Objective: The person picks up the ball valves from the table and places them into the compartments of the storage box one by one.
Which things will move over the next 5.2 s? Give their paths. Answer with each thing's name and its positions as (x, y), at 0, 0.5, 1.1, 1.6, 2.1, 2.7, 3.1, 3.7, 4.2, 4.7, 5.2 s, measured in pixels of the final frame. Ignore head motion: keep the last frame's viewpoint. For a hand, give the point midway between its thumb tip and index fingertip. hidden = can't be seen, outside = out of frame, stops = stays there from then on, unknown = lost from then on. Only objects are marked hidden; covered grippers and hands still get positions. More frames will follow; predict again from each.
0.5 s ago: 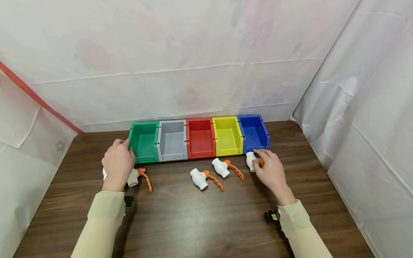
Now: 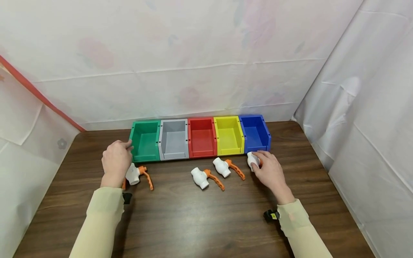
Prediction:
white ball valve with orange handle: (254, 161) (254, 161) (254, 162) (255, 161) (257, 156) (262, 142) (263, 135) (261, 129) (258, 128) (255, 129) (253, 130)
right hand: (247, 159) (244, 164) (245, 164) (246, 164) (248, 158) (254, 144) (255, 138) (253, 133) (251, 132) (248, 133) (246, 133)

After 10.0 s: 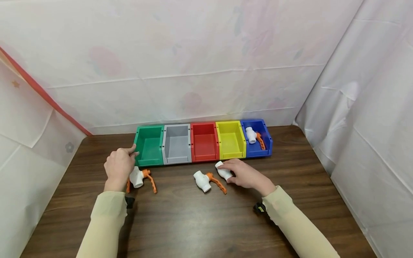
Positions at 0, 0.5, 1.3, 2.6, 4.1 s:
white ball valve with orange handle: (226, 171) (225, 171) (224, 169) (228, 152) (229, 135)
right hand: (217, 176) (216, 176) (215, 174) (218, 157) (218, 139)

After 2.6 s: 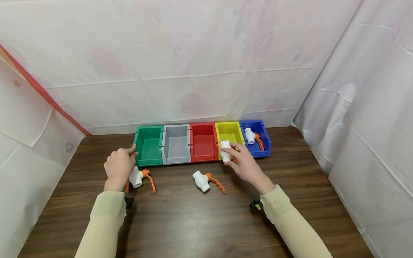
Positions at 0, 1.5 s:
white ball valve with orange handle: (227, 152) (228, 135)
right hand: (217, 157) (217, 139)

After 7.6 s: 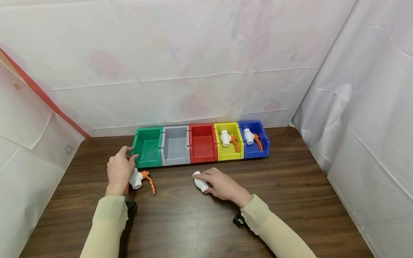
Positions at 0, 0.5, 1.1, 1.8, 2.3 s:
white ball valve with orange handle: (202, 182) (202, 179) (203, 173) (203, 162) (204, 153)
right hand: (193, 185) (193, 183) (195, 178) (194, 165) (195, 157)

